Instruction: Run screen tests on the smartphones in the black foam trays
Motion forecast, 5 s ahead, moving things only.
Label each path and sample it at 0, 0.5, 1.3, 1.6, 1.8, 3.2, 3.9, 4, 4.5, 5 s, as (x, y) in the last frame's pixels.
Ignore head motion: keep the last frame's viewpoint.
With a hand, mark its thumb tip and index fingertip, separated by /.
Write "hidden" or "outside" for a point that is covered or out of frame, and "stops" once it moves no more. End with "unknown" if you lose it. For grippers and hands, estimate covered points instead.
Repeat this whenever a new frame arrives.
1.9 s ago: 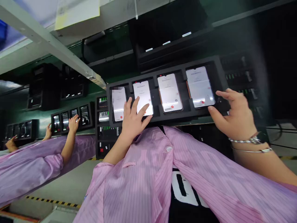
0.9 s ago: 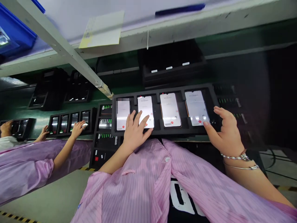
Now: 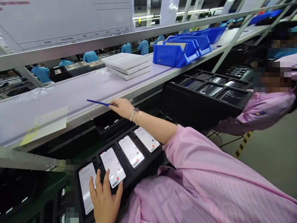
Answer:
blue stylus pen: (106, 104) (162, 178) (169, 183) (182, 142) hidden (159, 160) (141, 174) (140, 177) (117, 195) (116, 196)
small blue pen cap: hidden hidden (154, 199) (127, 194) (121, 188) (118, 196) (98, 209) (95, 216) (90, 222) outside
left hand: (117, 181)/(108, 170) (152, 191)/(145, 185) (156, 203)/(151, 213) (124, 194)/(127, 211) (119, 191)/(124, 202) (116, 201)/(124, 202) (96, 217)/(105, 211) (91, 222)/(102, 213) outside/(96, 219) outside/(101, 216)
right hand: (110, 108)/(112, 107) (145, 185)/(147, 185) (156, 194)/(168, 187) (165, 146)/(177, 145) unknown

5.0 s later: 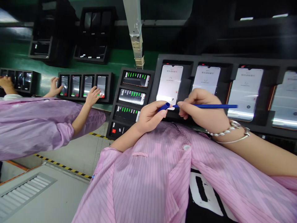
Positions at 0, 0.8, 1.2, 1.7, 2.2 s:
blue stylus pen: (205, 107) (212, 121) (189, 115) hidden hidden
left hand: (165, 111)/(170, 107) (187, 121)/(183, 119) (178, 115)/(173, 118) (180, 109)/(183, 101) (169, 87)/(164, 80)
right hand: (176, 104)/(189, 108) (186, 116)/(200, 121) (179, 110)/(186, 114) unknown

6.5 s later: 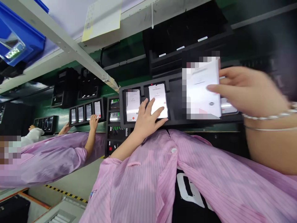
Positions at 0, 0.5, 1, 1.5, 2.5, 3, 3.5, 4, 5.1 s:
left hand: (165, 119)/(162, 109) (140, 118)/(136, 113) (137, 117)/(134, 109) (136, 123)/(133, 118) (162, 123)/(160, 113) (157, 124)/(153, 112) (132, 126)/(126, 118) (159, 126)/(155, 115) (161, 133)/(154, 115)

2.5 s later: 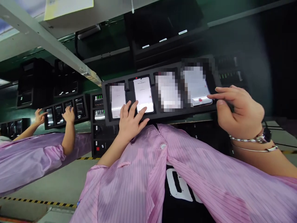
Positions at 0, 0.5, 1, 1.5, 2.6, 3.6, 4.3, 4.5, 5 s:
left hand: (148, 119)/(146, 108) (143, 120)/(139, 108) (118, 124)/(111, 116) (145, 122)/(141, 112) (147, 129)/(140, 112) (147, 114)/(137, 100) (145, 112)/(136, 96) (145, 111)/(137, 98) (120, 115)/(110, 105)
right hand: (216, 103)/(208, 99) (206, 106)/(203, 98) (167, 122)/(166, 107) (190, 116)/(201, 97) unknown

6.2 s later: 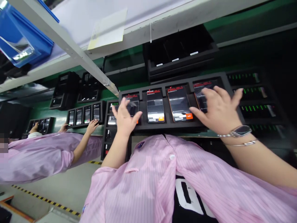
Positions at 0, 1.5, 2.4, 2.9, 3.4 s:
left hand: (144, 112)/(130, 97) (145, 118)/(139, 110) (132, 127)/(123, 117) (132, 125)/(127, 118) (156, 124)/(150, 111)
right hand: (190, 107)/(197, 91) (198, 113)/(202, 103) (201, 132)/(224, 107) (202, 126)/(208, 115) (179, 129)/(180, 116)

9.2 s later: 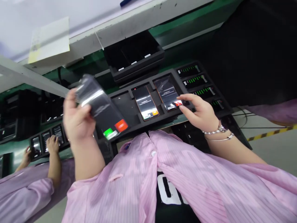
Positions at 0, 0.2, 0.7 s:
smartphone: (101, 108) (123, 111) (126, 113)
left hand: (101, 103)/(92, 92) (117, 106)/(110, 95) (137, 137)/(127, 125)
right hand: (180, 108)/(177, 99) (177, 115)/(172, 109) (152, 129)/(146, 121)

